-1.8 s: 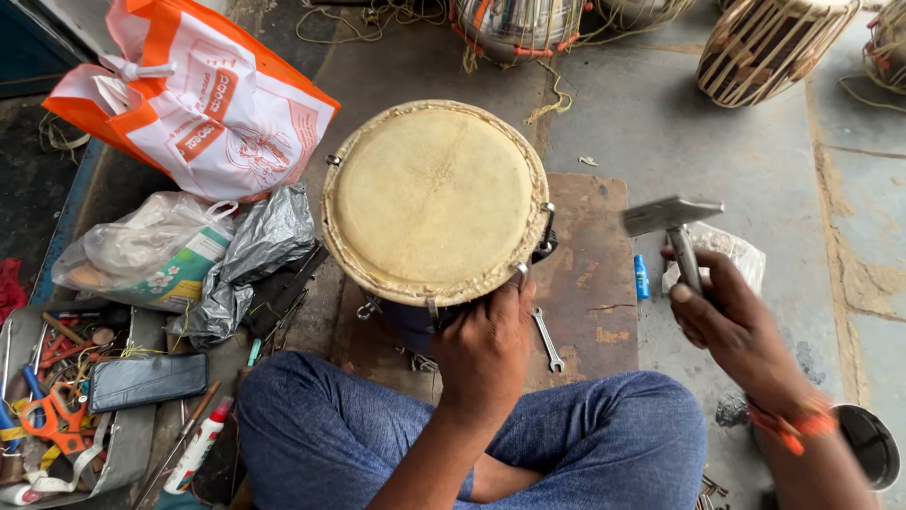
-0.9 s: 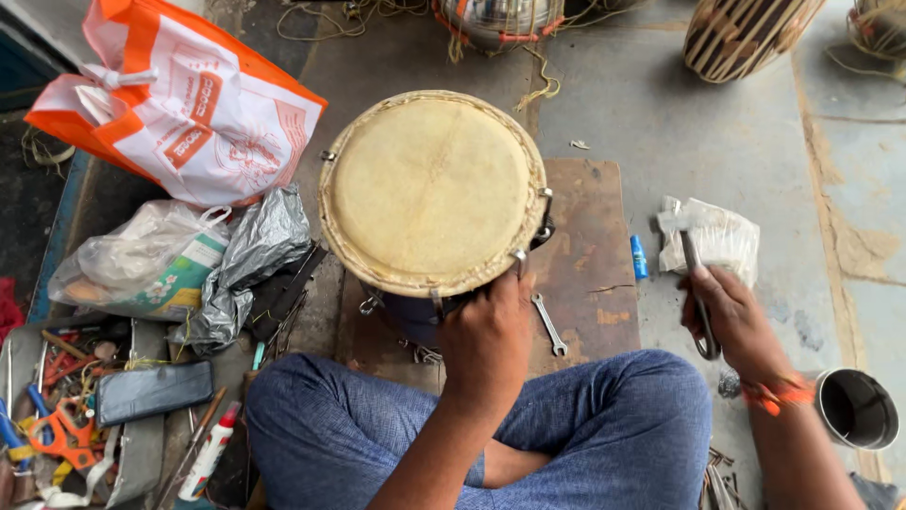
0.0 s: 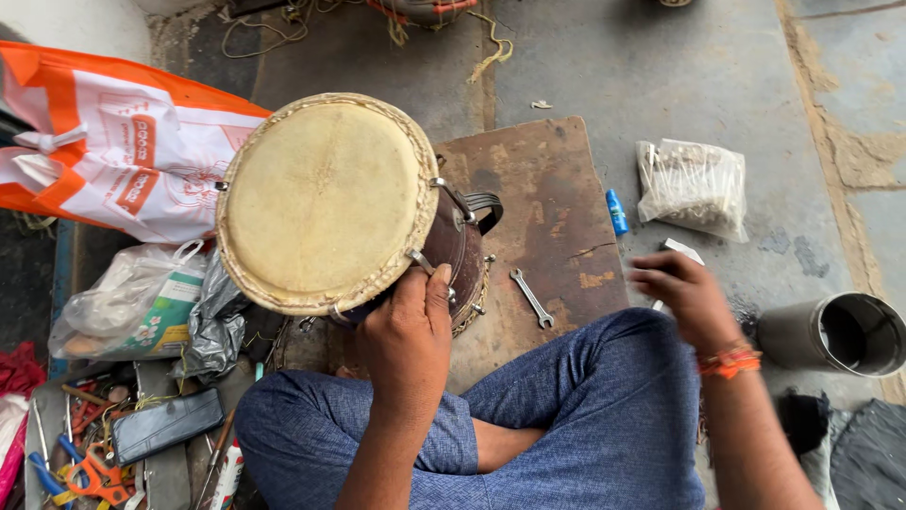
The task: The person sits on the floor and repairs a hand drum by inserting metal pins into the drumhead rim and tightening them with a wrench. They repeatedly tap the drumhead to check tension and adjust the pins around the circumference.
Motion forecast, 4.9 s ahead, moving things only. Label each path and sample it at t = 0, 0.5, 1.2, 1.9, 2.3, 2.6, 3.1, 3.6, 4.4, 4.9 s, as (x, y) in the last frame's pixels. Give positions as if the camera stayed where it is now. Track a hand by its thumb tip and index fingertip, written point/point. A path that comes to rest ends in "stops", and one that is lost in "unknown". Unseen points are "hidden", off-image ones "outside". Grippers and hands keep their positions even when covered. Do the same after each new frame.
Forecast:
maroon hand drum with cream skin head: (351, 215) (332, 225) (326, 234) (316, 236) (310, 237) (313, 236) (314, 231) (308, 241) (330, 243) (328, 243)
left hand: (443, 270)/(431, 290) (425, 279)/(417, 295) (421, 290)/(412, 307) (414, 293)/(404, 307) (414, 292)/(402, 304) (415, 292)/(405, 302) (418, 286)/(408, 303) (416, 301)/(401, 317) (487, 295)/(481, 206) (496, 305)/(484, 208)
right hand: (644, 270)/(639, 265) (452, 321)/(457, 302) (436, 327)/(445, 298) (436, 320)/(438, 290) (467, 293)/(474, 266) (503, 257)/(519, 231) (468, 259)/(478, 220) (440, 311)/(453, 281) (429, 320)/(442, 306) (427, 323)/(435, 305)

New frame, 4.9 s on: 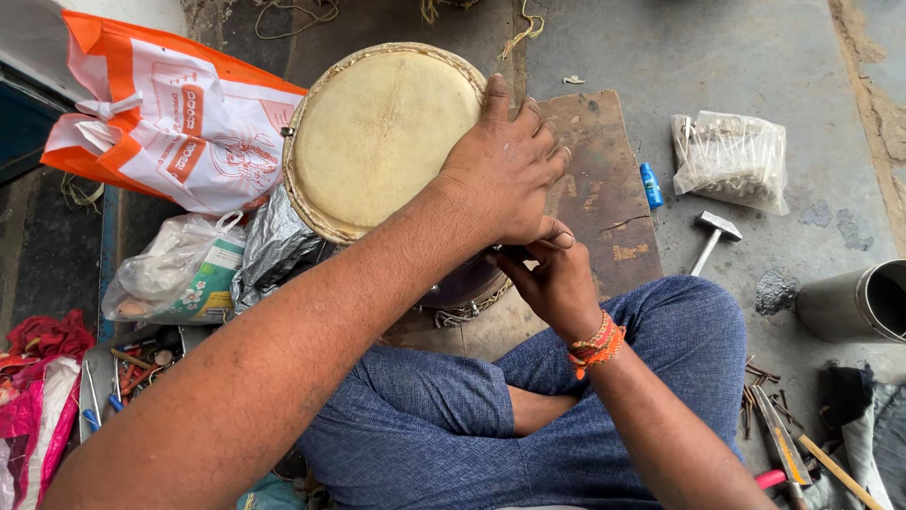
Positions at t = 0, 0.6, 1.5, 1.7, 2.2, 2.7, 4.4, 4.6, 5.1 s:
maroon hand drum with cream skin head: (406, 170) (407, 168) (408, 169) (406, 155) (409, 148) (416, 195) stops
metal hook bolt: hidden hidden hidden hidden hidden hidden (763, 85) (657, 241) (540, 358)
left hand: (566, 237)/(555, 144) (563, 227)/(552, 142) (509, 133)/(531, 77) (511, 112)/(525, 61) (543, 141)/(539, 105) (370, 37)/outside (369, 259)/(324, 237) (565, 329)/(541, 284) (559, 347)/(554, 341)
right hand: (493, 259)/(501, 242) (488, 264)/(516, 246) (457, 350)/(444, 328) (455, 322)/(441, 295) (712, 246)/(694, 246) (573, 280)/(576, 238) (774, 68)/(777, 66) (663, 208)/(661, 209) (561, 365)/(545, 336)

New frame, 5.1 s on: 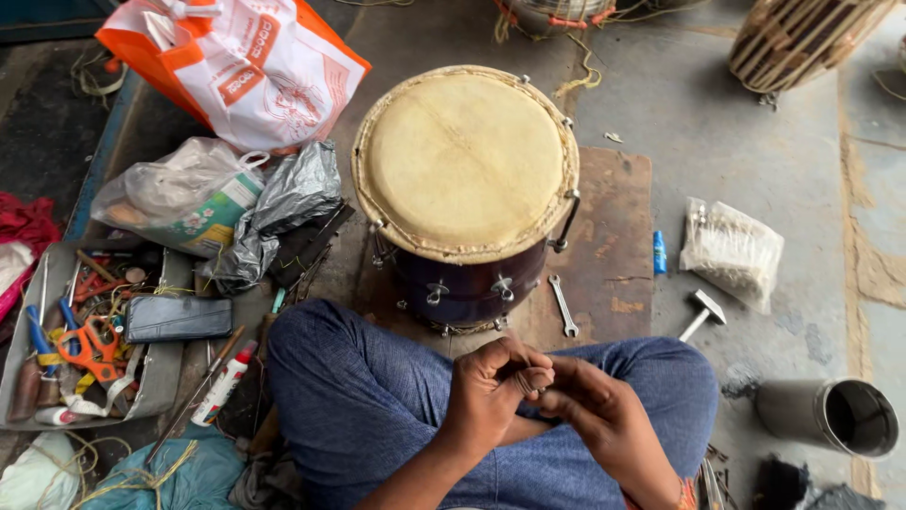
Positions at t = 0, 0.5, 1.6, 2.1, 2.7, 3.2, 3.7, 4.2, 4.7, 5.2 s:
maroon hand drum with cream skin head: (466, 191) (466, 191) (466, 191) (466, 191) (466, 191) (466, 191) (466, 191) (466, 191) (466, 191) (500, 201)
small steel hammer: (698, 320) (698, 320) (698, 320) (698, 320) (700, 328) (741, 350) (741, 347) (726, 352) (708, 358) (708, 358)
metal hook bolt: (527, 382) (510, 373) (516, 393) (533, 374) (630, 295) (662, 320) (666, 321) (713, 327) (573, 331) (570, 309)
left hand: (551, 377)/(547, 369) (534, 388)/(525, 384) (538, 404)/(526, 404) (543, 381)/(547, 374) (628, 297)/(627, 300) (657, 314)/(656, 316) (661, 313)/(659, 316) (674, 322)/(680, 330) (432, 297)/(408, 232) (519, 286)/(514, 244)
right hand: (546, 395)/(535, 363) (529, 442)/(527, 392) (521, 440)/(526, 408) (596, 303)/(586, 299) (674, 320)/(670, 335) (733, 363)/(732, 355) (729, 352)/(740, 346) (715, 347)/(700, 335) (578, 335)/(578, 310) (565, 309)/(586, 298)

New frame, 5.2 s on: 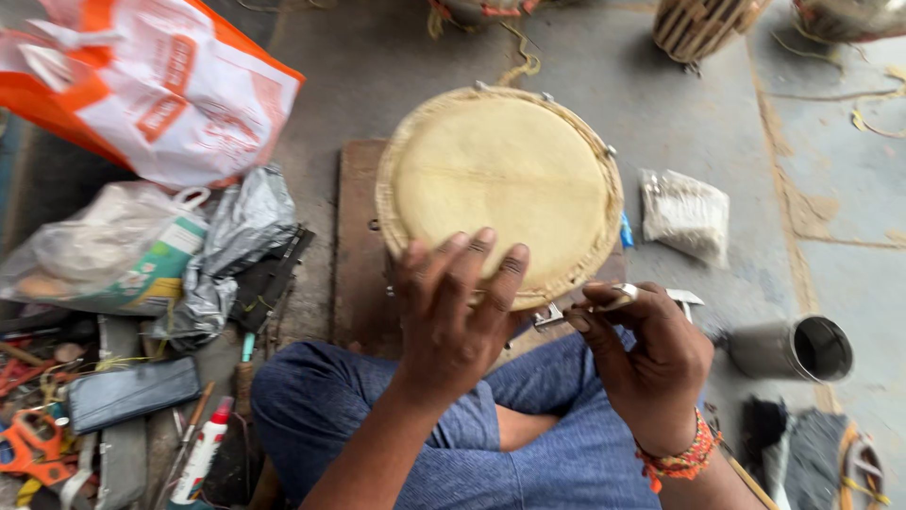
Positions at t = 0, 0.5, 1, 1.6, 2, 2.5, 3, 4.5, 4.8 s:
maroon hand drum with cream skin head: (495, 210) (495, 210) (495, 210) (494, 211) (494, 213) (485, 213) (497, 209) (476, 221) (467, 225)
small steel hammer: (688, 313) (688, 313) (688, 313) (688, 313) (688, 313) (690, 325) (755, 245) (694, 318) (696, 328)
metal hook bolt: (587, 307) (584, 299) (573, 294) (566, 295) (553, 287) (537, 299) (561, 302) (532, 328) (506, 342)
left hand: (529, 293)/(522, 253) (543, 312)/(522, 260) (539, 313)/(519, 258) (539, 313)/(515, 257) (565, 340)/(540, 312) (554, 313)/(537, 303) (570, 316)/(556, 299) (544, 335)/(524, 318) (532, 339)/(516, 323)
right hand: (582, 308)/(602, 294) (568, 311)/(588, 291) (554, 317)/(564, 299) (548, 319)/(557, 312) (552, 320)/(553, 304) (671, 272)/(701, 277) (758, 268)/(733, 255) (681, 306)/(689, 307) (584, 280)/(575, 265)

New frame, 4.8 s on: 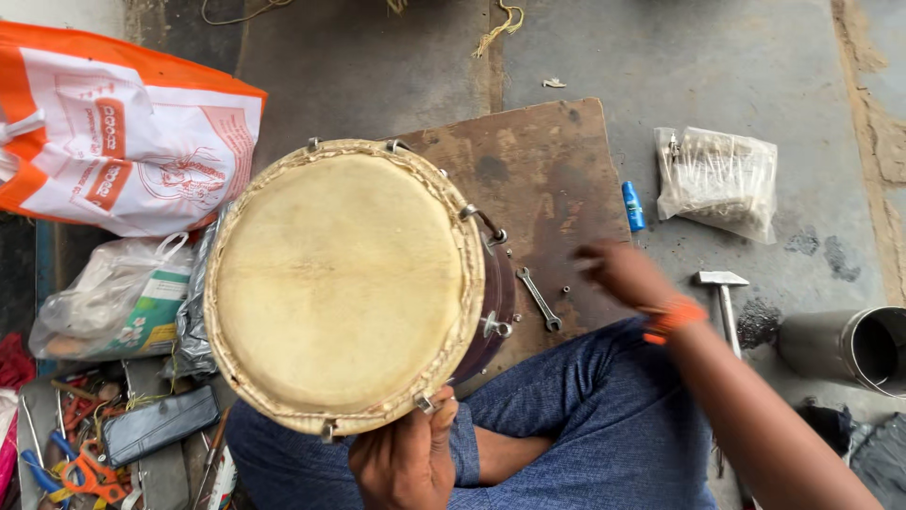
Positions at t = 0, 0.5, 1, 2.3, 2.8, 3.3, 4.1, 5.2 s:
maroon hand drum with cream skin head: (354, 286) (361, 279) (360, 282) (366, 278) (361, 277) (367, 273) (377, 281) (402, 279)
left hand: (455, 398)/(439, 379) (462, 388)/(446, 371) (454, 385)/(442, 377) (469, 367)/(456, 370) (468, 369)/(454, 367) (471, 367)/(458, 368) (484, 370)/(469, 383) (506, 400)/(501, 381)
right hand: (582, 275)/(574, 256) (545, 278)/(541, 271) (458, 402)/(466, 372) (488, 361)/(490, 338) (518, 333)/(527, 316) (556, 303)/(574, 298) (488, 373)/(499, 355) (553, 402)/(559, 392)

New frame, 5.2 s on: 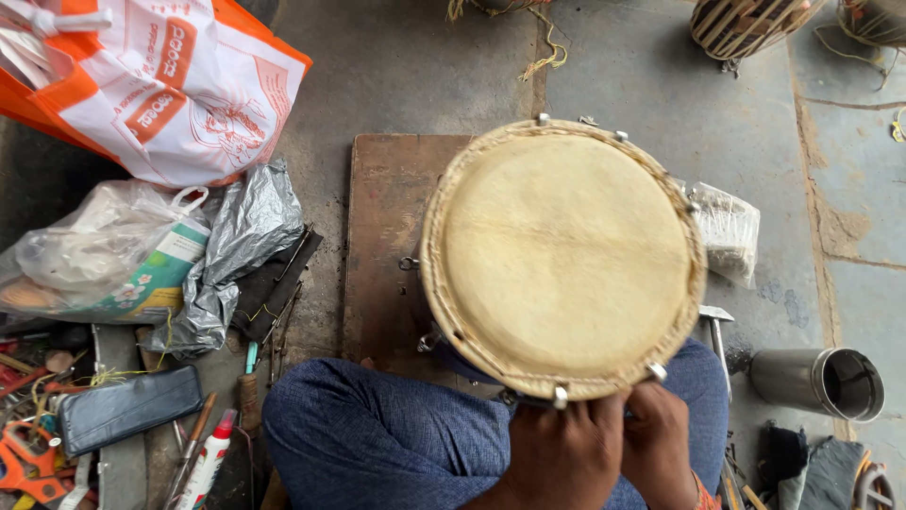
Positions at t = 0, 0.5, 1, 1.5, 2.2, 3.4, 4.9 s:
maroon hand drum with cream skin head: (559, 264) (537, 253) (528, 252) (509, 247) (534, 258) (516, 251) (520, 251)
small silver wrench: (586, 326) (586, 326) (586, 326) (586, 326) (545, 300) (520, 417) (465, 453)
metal hook bolt: (653, 374) (618, 365) (611, 363) hidden hidden (554, 370) (554, 370)
left hand: (619, 390)/(610, 373) (554, 404)/(552, 376) (559, 402)/(552, 378) (623, 380)/(626, 365) (576, 394)/(571, 374) (576, 366)/(556, 337) (582, 369)/(560, 340)
right hand: (599, 405)/(608, 396) (554, 385)/(566, 357) (550, 383)/(560, 362) (545, 388)/(555, 368) (544, 308)/(554, 295) (526, 421)/(492, 403) (498, 414)/(468, 403)

